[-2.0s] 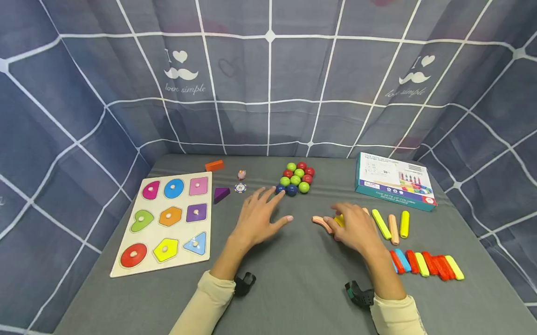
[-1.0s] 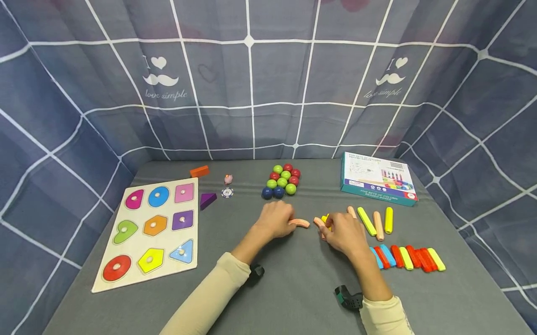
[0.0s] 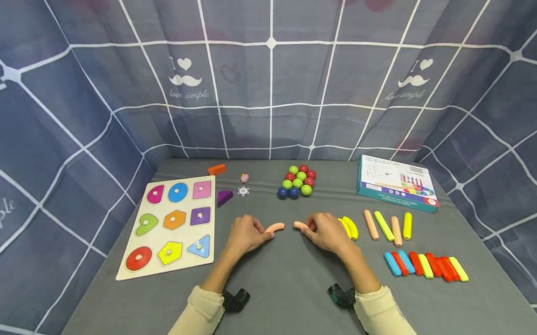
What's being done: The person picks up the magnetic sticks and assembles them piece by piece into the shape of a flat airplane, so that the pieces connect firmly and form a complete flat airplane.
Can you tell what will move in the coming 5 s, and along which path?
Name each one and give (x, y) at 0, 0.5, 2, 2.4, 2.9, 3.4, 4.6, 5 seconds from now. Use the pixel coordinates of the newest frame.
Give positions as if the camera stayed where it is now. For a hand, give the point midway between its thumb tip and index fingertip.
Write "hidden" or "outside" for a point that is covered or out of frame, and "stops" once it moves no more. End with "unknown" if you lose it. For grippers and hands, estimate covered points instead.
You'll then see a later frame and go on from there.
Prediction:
curved peach magnetic stick: (275, 227) (276, 227) (275, 256) stops
curved peach magnetic stick: (301, 226) (293, 225) (282, 230) stops
short blue magnetic stick: (392, 264) (392, 264) (392, 264) (392, 264) (392, 264) (391, 266) (302, 231) (301, 230)
right hand: (303, 232) (294, 231) (338, 209) (351, 221) (367, 220) (390, 257) (304, 237) (300, 236)

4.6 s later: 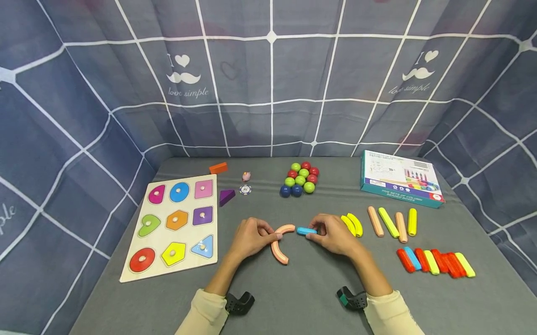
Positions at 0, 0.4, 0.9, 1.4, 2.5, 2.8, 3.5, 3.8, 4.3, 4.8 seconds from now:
curved peach magnetic stick: (284, 229) (285, 229) (282, 232) (280, 231) (276, 226) stops
short blue magnetic stick: (306, 231) (305, 230) (299, 230) (292, 223) stops
short red magnetic stick: (405, 261) (405, 261) (405, 261) hidden (305, 253) (299, 255) (294, 256) stops
green magnetic ball: (309, 187) (309, 187) (309, 187) (309, 187) (309, 187) (309, 187) (309, 187) (309, 187) (308, 187) (305, 211)
right hand: (308, 236) (304, 235) (299, 233) (384, 237) (304, 257) (297, 259) (308, 221) (312, 190) (308, 188) (305, 214)

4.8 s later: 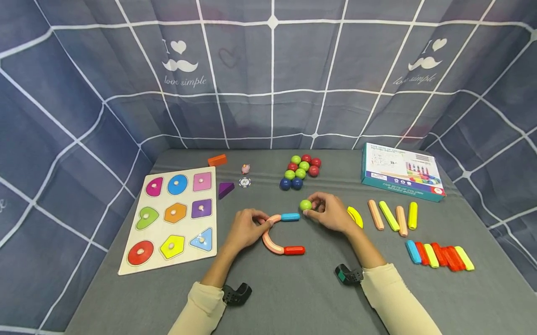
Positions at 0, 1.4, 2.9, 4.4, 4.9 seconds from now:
curved peach magnetic stick: (272, 246) (265, 246) (265, 248) (258, 253) (258, 253)
short blue magnetic stick: (290, 217) (285, 216) (286, 218) (280, 224) (281, 223)
short red magnetic stick: (294, 250) (288, 250) (286, 253) (281, 259) (281, 258)
green magnetic ball: (305, 206) (301, 216) (302, 218) (297, 224) (297, 223)
short blue magnetic stick: (414, 251) (414, 251) (320, 221) (313, 225) (313, 224)
short red magnetic stick: (422, 253) (422, 253) (422, 253) (422, 253) (391, 237)
right hand: (306, 209) (359, 216) (317, 225) (319, 200) (385, 224)

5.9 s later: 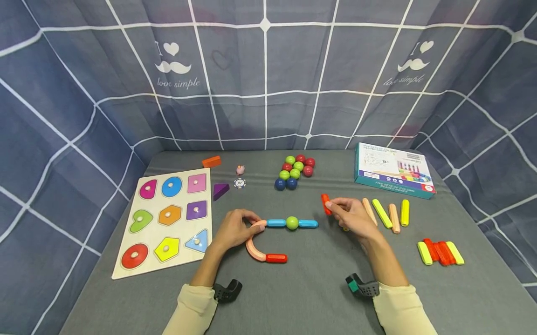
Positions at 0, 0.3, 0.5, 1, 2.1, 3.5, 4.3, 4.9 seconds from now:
short red magnetic stick: (326, 205) (302, 203) (296, 206) (292, 208) (289, 211) stops
dark blue magnetic ball: (291, 183) (291, 183) (291, 183) (291, 183) (291, 183) (291, 183) (293, 191) (290, 196)
left hand: (260, 227) (260, 227) (261, 226) (261, 227) (261, 227) (276, 230) (281, 230) (284, 230)
right hand: (327, 208) (302, 206) (297, 208) (293, 214) (349, 212) (294, 184) (291, 193) (290, 199)

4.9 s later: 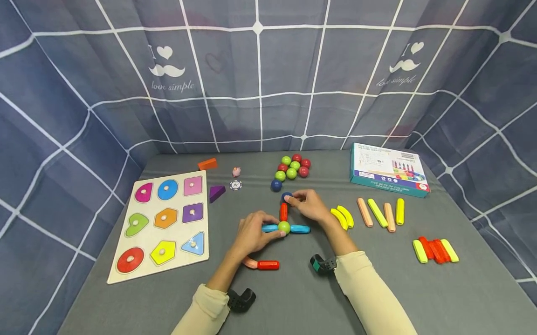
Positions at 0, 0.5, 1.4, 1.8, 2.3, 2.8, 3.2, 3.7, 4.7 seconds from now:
short lime magnetic stick: (420, 251) (420, 251) (413, 245) (342, 222) (316, 215) (307, 205) (310, 208) (326, 227) (335, 247)
right hand: (286, 200) (289, 204) (416, 250) (343, 225) (316, 219) (307, 208) (309, 211) (324, 232) (331, 252)

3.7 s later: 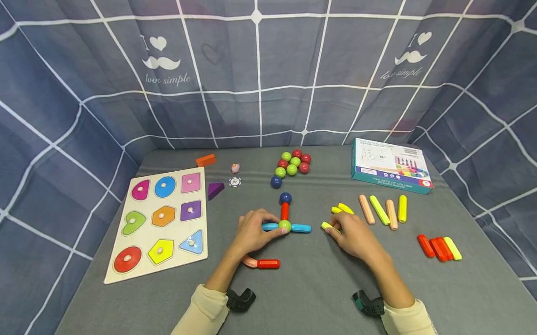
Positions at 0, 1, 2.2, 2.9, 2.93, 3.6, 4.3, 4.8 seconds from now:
short lime magnetic stick: (327, 226) (336, 246) hidden hidden hidden (340, 247) stops
dark blue magnetic ball: (276, 182) (276, 182) (278, 185) (278, 188) (278, 188) (313, 218) (317, 223) (316, 222)
right hand: (326, 231) (333, 251) (274, 183) (273, 187) (273, 187) (308, 221) (313, 226) (316, 221)

